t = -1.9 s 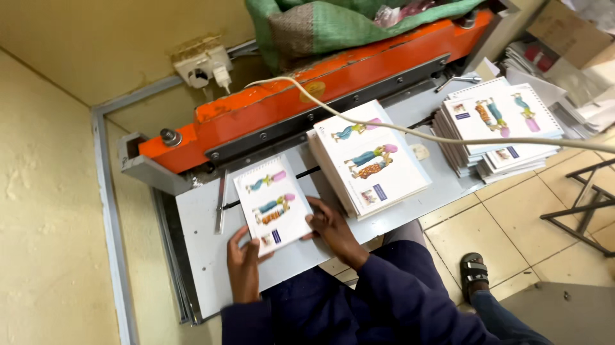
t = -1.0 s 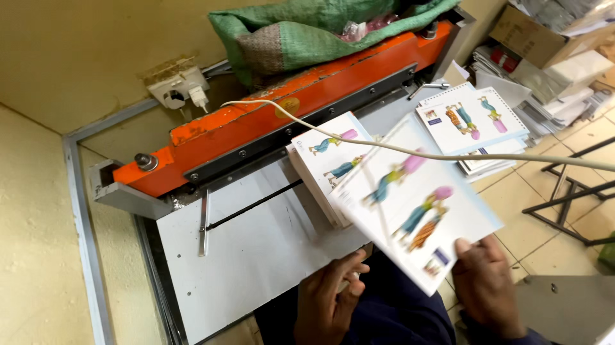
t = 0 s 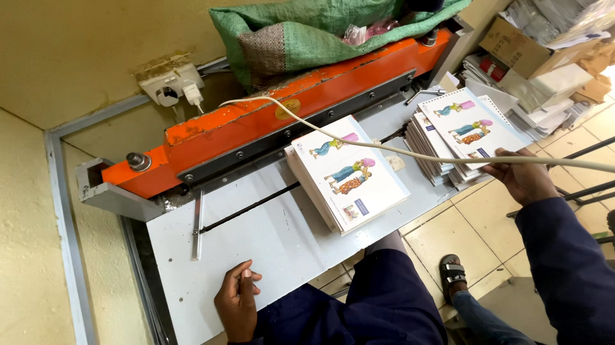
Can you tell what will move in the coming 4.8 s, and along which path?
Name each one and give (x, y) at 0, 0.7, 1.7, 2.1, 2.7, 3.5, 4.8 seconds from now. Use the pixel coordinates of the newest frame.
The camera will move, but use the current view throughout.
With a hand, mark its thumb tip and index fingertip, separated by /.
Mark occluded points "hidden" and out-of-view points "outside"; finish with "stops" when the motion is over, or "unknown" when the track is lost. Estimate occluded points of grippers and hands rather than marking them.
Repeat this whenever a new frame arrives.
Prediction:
illustrated white calendar booklet: (349, 172) (349, 172) (352, 171) (351, 165) (362, 166) (361, 165) (355, 168)
left hand: (246, 271)/(251, 263) (375, 237)/(364, 213) (376, 206)/(367, 187) (364, 187)/(365, 182) (373, 204)/(367, 186) (373, 203)/(365, 190) (365, 207)/(363, 192)
right hand: (502, 153)/(502, 153) (385, 223)/(376, 191) (384, 208)/(374, 203) (395, 214)/(391, 199) (394, 202)/(395, 204) (392, 207)/(390, 204) (384, 216)/(387, 203)

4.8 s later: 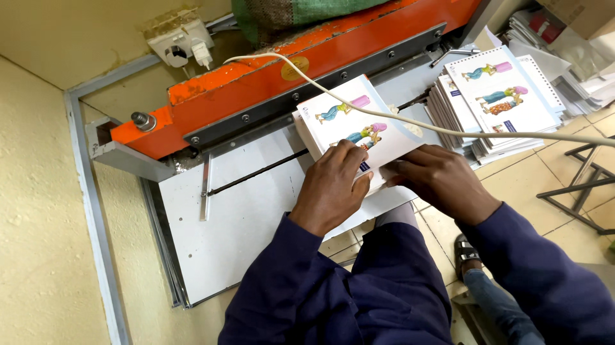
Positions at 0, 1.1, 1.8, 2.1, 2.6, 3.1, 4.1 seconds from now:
illustrated white calendar booklet: (357, 129) (359, 140) (252, 233) (266, 218) (250, 221) (259, 226) (271, 237)
left hand: (367, 172)/(367, 157) (339, 184)/(337, 166) (218, 254)/(227, 240) (237, 236)/(237, 228) (220, 242)/(210, 230) (231, 244)/(219, 231) (245, 250)/(245, 247)
right hand: (388, 183)/(393, 170) (392, 144)/(380, 142) (264, 230)/(254, 230) (277, 223)/(276, 211) (266, 229)/(266, 214) (273, 235)/(291, 236) (274, 242)/(273, 231)

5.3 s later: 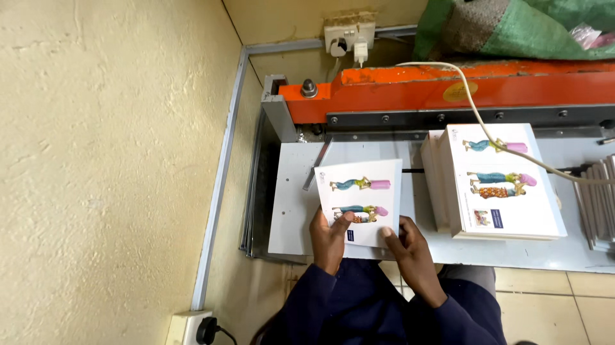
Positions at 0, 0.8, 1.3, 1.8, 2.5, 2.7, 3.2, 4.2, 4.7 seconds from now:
illustrated white calendar booklet: (360, 203) (365, 169) (364, 161) (365, 160) (365, 161) (365, 160) (365, 160) (494, 259) outside
left hand: (352, 212)/(342, 197) (339, 195)/(332, 185) (336, 186)/(330, 173) (338, 185)/(332, 170) (338, 186)/(333, 170) (338, 186)/(333, 169) (338, 185)/(332, 169) (378, 256)/(389, 240) (359, 206)/(364, 204)
right hand: (385, 228)/(382, 221) (393, 195)/(391, 186) (391, 184)/(395, 170) (390, 184)/(395, 168) (390, 184)/(393, 168) (390, 184)/(393, 167) (391, 183)/(394, 167) (537, 290)/(526, 270) outside

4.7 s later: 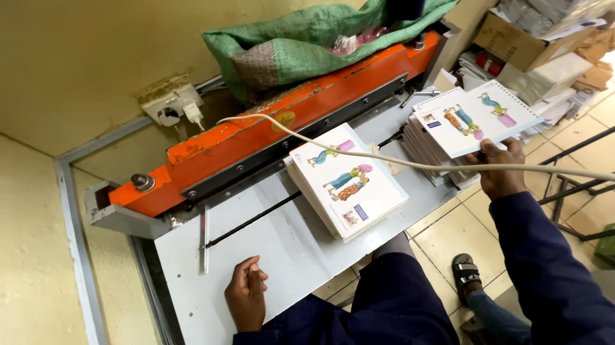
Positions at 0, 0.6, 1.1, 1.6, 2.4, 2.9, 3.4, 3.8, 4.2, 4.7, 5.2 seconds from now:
illustrated white calendar booklet: (476, 117) (470, 124) (461, 132) stops
illustrated white calendar booklet: (348, 178) (348, 178) (348, 178) (348, 178) (339, 169) (343, 173) (345, 169) (346, 173) (346, 171) stops
left hand: (253, 266)/(259, 260) (253, 267)/(259, 260) (273, 266)/(274, 255) (366, 233)/(361, 198) (357, 204)/(354, 194) (359, 215)/(354, 199) (353, 210)/(355, 199) (361, 218)/(355, 200) (355, 210)/(352, 200) stops
right hand: (484, 145)/(500, 138) (488, 146)/(488, 150) (449, 178)/(453, 168) (369, 226)/(363, 216) (381, 217)/(375, 203) (381, 207)/(385, 207) (376, 221)/(373, 202) (379, 208)/(385, 206) (378, 222)/(381, 203) (386, 198)/(385, 199) (383, 194)/(385, 197)

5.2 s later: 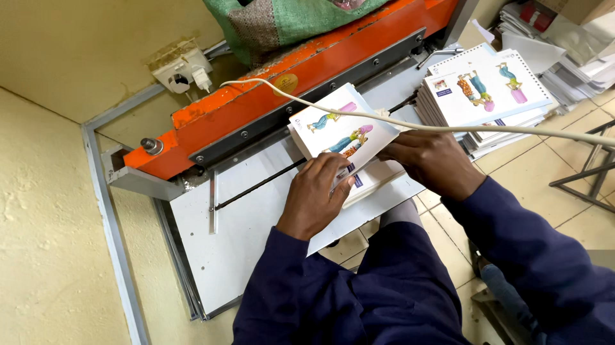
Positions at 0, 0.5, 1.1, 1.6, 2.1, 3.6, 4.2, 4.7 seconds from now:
illustrated white calendar booklet: (343, 134) (345, 135) (290, 241) (254, 238) (275, 237) (250, 190) (246, 184) (245, 181)
left hand: (351, 177)/(349, 163) (344, 176)/(343, 170) (261, 245)/(265, 224) (237, 252)/(230, 236) (244, 254)/(247, 250) (236, 223)/(233, 219) (231, 218)/(222, 206) (230, 213)/(221, 201)
right hand: (382, 158)/(384, 160) (403, 102)/(369, 145) (315, 250)/(307, 244) (260, 236)/(257, 220) (279, 238)/(283, 233) (279, 199)/(276, 194) (274, 193)/(273, 173) (271, 188)/(269, 168)

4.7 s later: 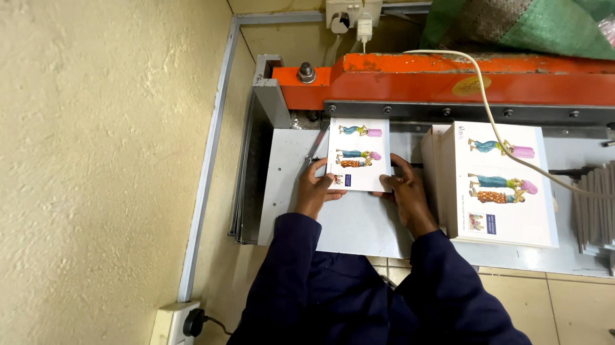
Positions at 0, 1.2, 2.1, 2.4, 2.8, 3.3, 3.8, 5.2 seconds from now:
illustrated white calendar booklet: (359, 154) (359, 156) (368, 224) (461, 224) outside outside outside outside
illustrated white calendar booklet: (504, 182) (504, 182) (504, 182) (504, 182) (504, 182) (504, 182) (504, 182) (514, 175)
left hand: (330, 175)/(324, 158) (329, 173)/(323, 157) (344, 250)/(342, 229) (434, 270)/(436, 249) (365, 217)/(369, 206) (341, 216)/(345, 208) (347, 220)/(349, 212) (525, 229)/(516, 213)
right hand: (383, 176)/(389, 156) (381, 178)/(389, 156) (422, 279)/(419, 244) (483, 288)/(483, 266) outside outside outside (594, 236)/(595, 225)

